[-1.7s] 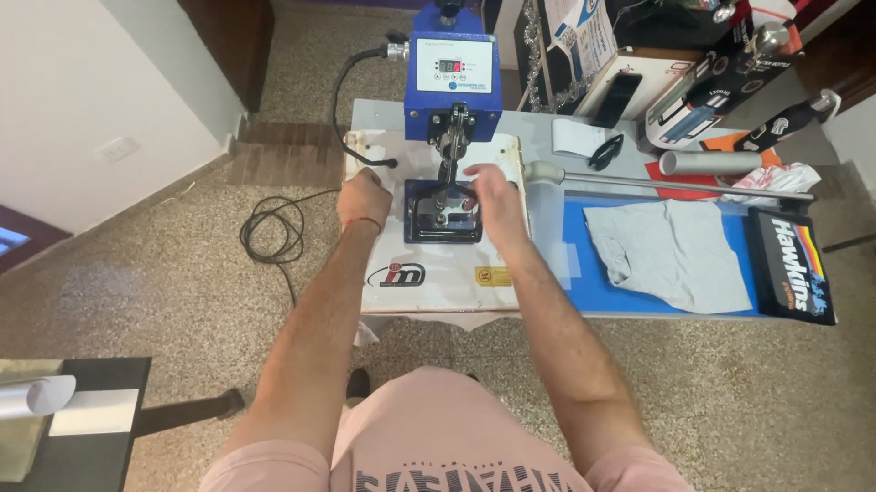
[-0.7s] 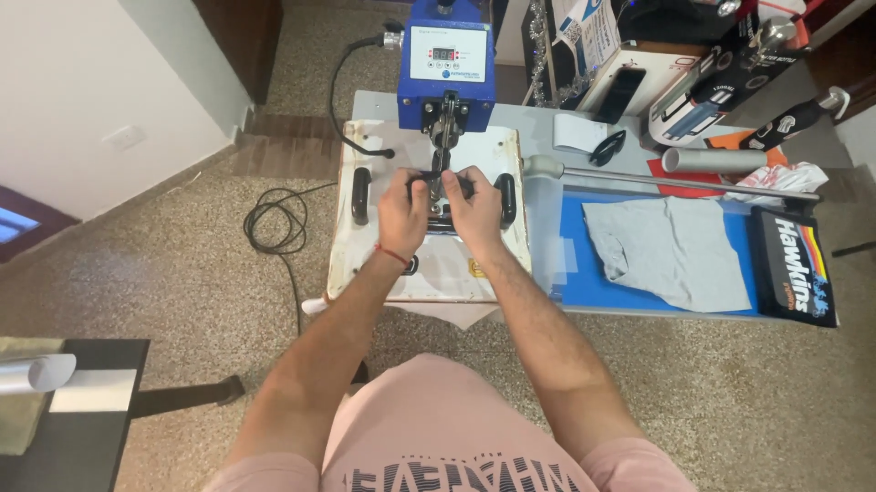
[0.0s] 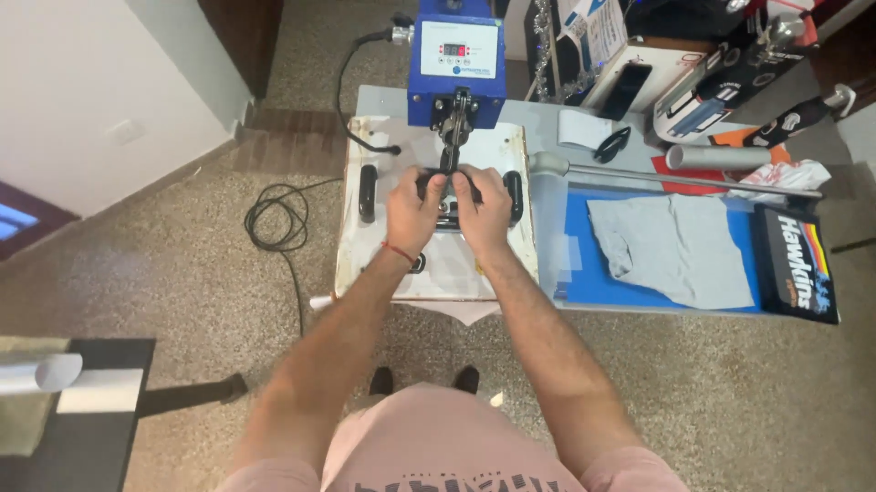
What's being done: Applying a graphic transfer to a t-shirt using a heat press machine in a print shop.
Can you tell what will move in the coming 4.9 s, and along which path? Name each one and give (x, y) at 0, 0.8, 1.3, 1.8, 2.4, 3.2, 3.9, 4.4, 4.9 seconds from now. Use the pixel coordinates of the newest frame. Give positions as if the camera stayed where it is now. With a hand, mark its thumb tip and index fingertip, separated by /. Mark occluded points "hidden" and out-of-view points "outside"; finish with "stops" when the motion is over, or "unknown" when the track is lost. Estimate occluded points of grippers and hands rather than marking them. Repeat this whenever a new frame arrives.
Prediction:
blue and white heat press head with lever: (446, 156) (445, 158) (450, 156) (449, 155) (449, 156) (440, 138) (450, 139) (444, 153) (425, 163)
left hand: (445, 172)/(433, 181) (450, 177)/(433, 182) (448, 173)/(431, 182) (452, 180)/(437, 198) (439, 186)/(438, 202) (468, 252)/(439, 248) outside (549, 183)/(565, 174) (504, 226)/(507, 219)
right hand: (458, 171)/(459, 172) (455, 172)/(458, 185) (452, 171)/(460, 188) (451, 176)/(464, 191) (449, 211)/(466, 203) (485, 242)/(490, 246) unknown

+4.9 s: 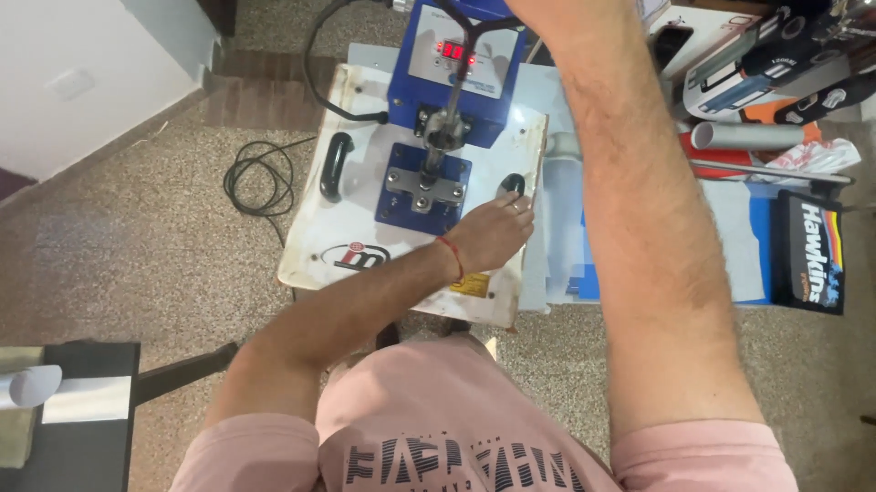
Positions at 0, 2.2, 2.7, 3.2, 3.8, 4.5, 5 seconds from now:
blue and white heat press head with lever: (433, 157) hidden (448, 43) stops
translucent film sheets: (561, 225) (561, 225) (561, 225) (561, 225) (561, 225) (561, 225) (615, 227)
left hand: (521, 236)/(525, 228) (341, 234)/(343, 216) (331, 241)/(331, 236) (344, 195)/(356, 205) (322, 179)/(317, 183) (313, 191)/(289, 190) (506, 228)/(508, 207)

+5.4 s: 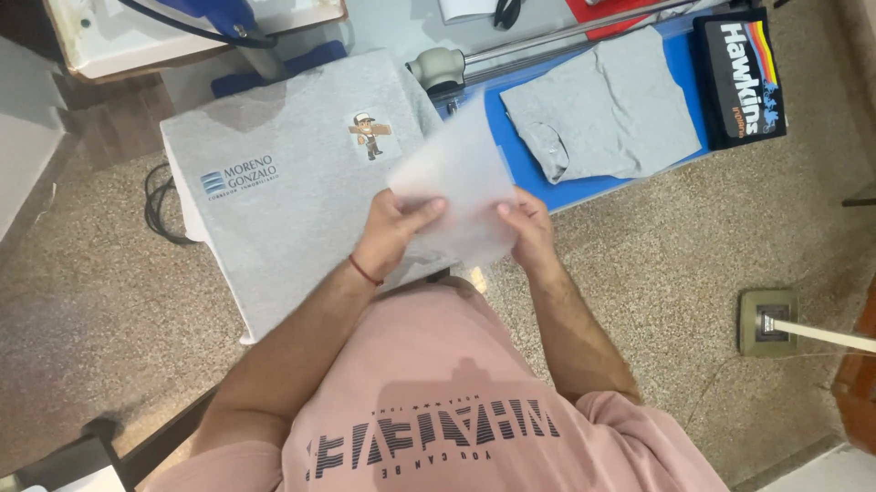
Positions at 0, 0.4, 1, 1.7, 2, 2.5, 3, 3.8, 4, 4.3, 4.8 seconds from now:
translucent film sheets: (454, 184) (353, 210) (232, 245) (295, 215) (320, 209) (316, 214) (256, 250) (251, 258) (240, 269) (231, 298) (235, 329)
small translucent film scrap: hidden (485, 166) (485, 166) (477, 164) (492, 164) (496, 175) (347, 203) (336, 211) (334, 211) hidden hidden
left hand: (448, 204)/(439, 190) (364, 203)/(353, 177) (337, 217)/(328, 188) (342, 217)/(302, 197) (348, 215)/(310, 193) (343, 212)/(304, 193) (358, 214)/(339, 192) (333, 216)/(317, 197) (333, 221)/(326, 196) (338, 224)/(341, 215) (334, 241)/(335, 212)
right hand: (506, 203)/(494, 194) (462, 209)/(467, 201) (437, 212)/(446, 200) (466, 177)/(465, 162) (490, 201)/(474, 151) (483, 187)/(496, 163) (354, 251)/(343, 186) (369, 205)/(370, 187) (363, 216)/(370, 198) (369, 227)/(372, 205) (379, 237)/(369, 225)

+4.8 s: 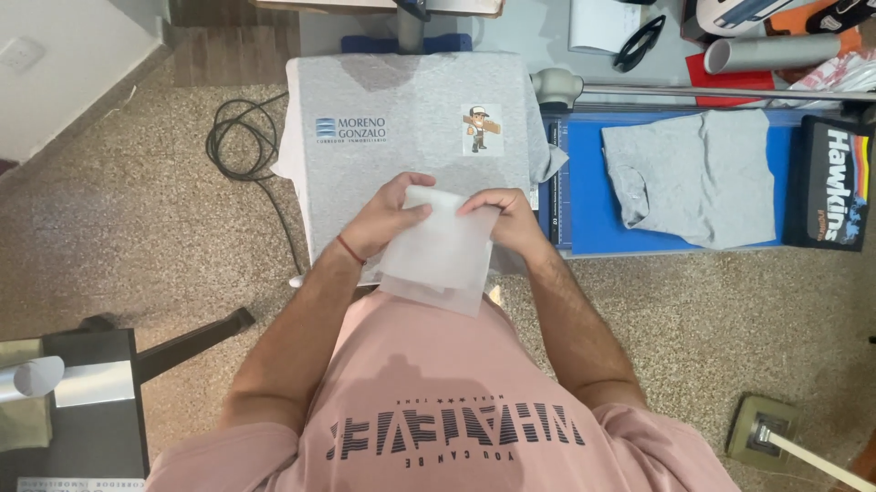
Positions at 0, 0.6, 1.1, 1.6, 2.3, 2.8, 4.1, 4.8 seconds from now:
translucent film sheets: (441, 246) (451, 242) (435, 239) (439, 233) (446, 221) (445, 211) (390, 231) outside
left hand: (430, 211)/(434, 185) (427, 202)/(432, 192) (423, 196)/(427, 186) (429, 206)/(430, 191) (432, 209)/(433, 191) (433, 208)/(433, 194) (380, 241)/(373, 222) outside
right hand: (467, 222)/(461, 208) (460, 202)/(457, 187) (453, 215)/(447, 191) (452, 216)/(445, 198) (456, 215)/(451, 195) (452, 215)/(449, 198) (407, 236)/(401, 218) outside

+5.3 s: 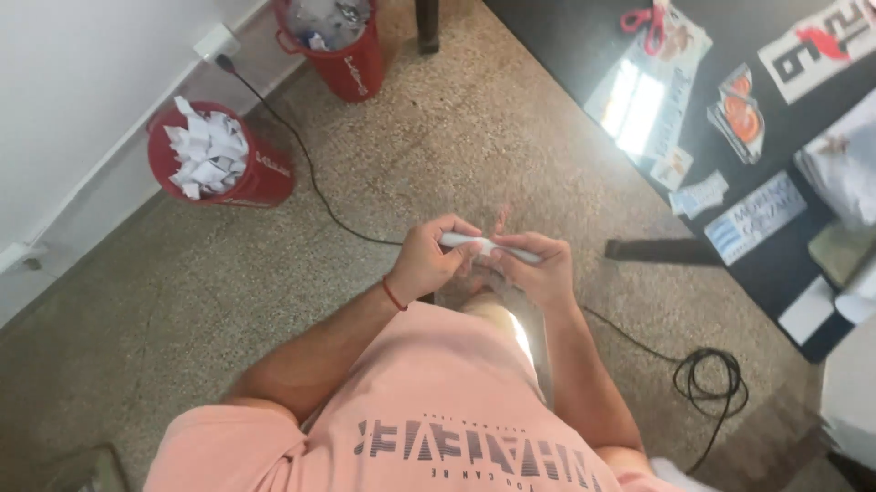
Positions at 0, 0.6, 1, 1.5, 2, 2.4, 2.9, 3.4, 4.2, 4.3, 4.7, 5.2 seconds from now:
translucent film sheets: (487, 247) (360, 4) outside (312, 7) outside hidden hidden hidden hidden hidden hidden hidden
left hand: (481, 241)/(480, 233) (342, 1)/(341, 5) outside (301, 10)/(296, 13) (297, 13)/(290, 18) (337, 88)/(329, 99) (366, 318)/(356, 341) (469, 455)/(474, 472) outside outside outside outside
right hand: (494, 251)/(497, 238) (376, 4)/outside outside (304, 8)/(308, 11) (287, 10)/outside (351, 75)/(351, 85) (275, 270)/(273, 274) (366, 453)/(361, 452) outside outside outside outside

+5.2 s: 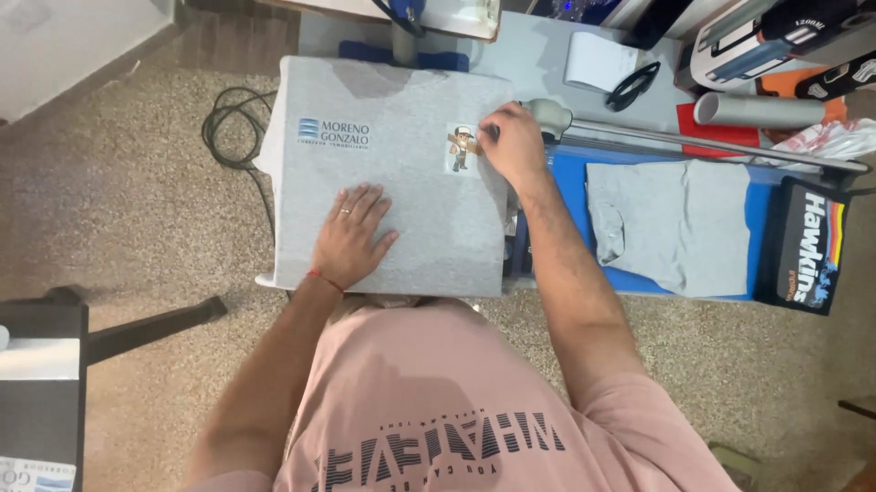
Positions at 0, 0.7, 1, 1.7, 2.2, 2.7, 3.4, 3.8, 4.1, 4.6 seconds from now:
square clear transfer backing film: (464, 148) (460, 152) (451, 178) (398, 272) (393, 272) (387, 272) (393, 259) (465, 235) (542, 249) (542, 224)
rectangular clear transfer backing film: (334, 133) (334, 133) (334, 133) (333, 127) (333, 124) (326, 129) (361, 258) (452, 232) (536, 246) (539, 220)
left hand: (399, 231)/(389, 199) (390, 234)/(387, 203) (373, 186)/(376, 173) (364, 115)/(366, 121) (365, 112)/(369, 117) (360, 132)/(360, 132) (377, 240)/(383, 238) (359, 150)/(323, 113) (461, 178)/(435, 133) (405, 142)/(406, 119)
right hand: (479, 131)/(482, 123) (468, 156)/(470, 158) (455, 204)/(460, 202) (412, 282)/(415, 281) (407, 286)/(410, 284) (404, 282)/(406, 277) (392, 258)/(391, 250) (478, 235)/(487, 209) (558, 240)/(562, 235) (550, 223)/(559, 200)

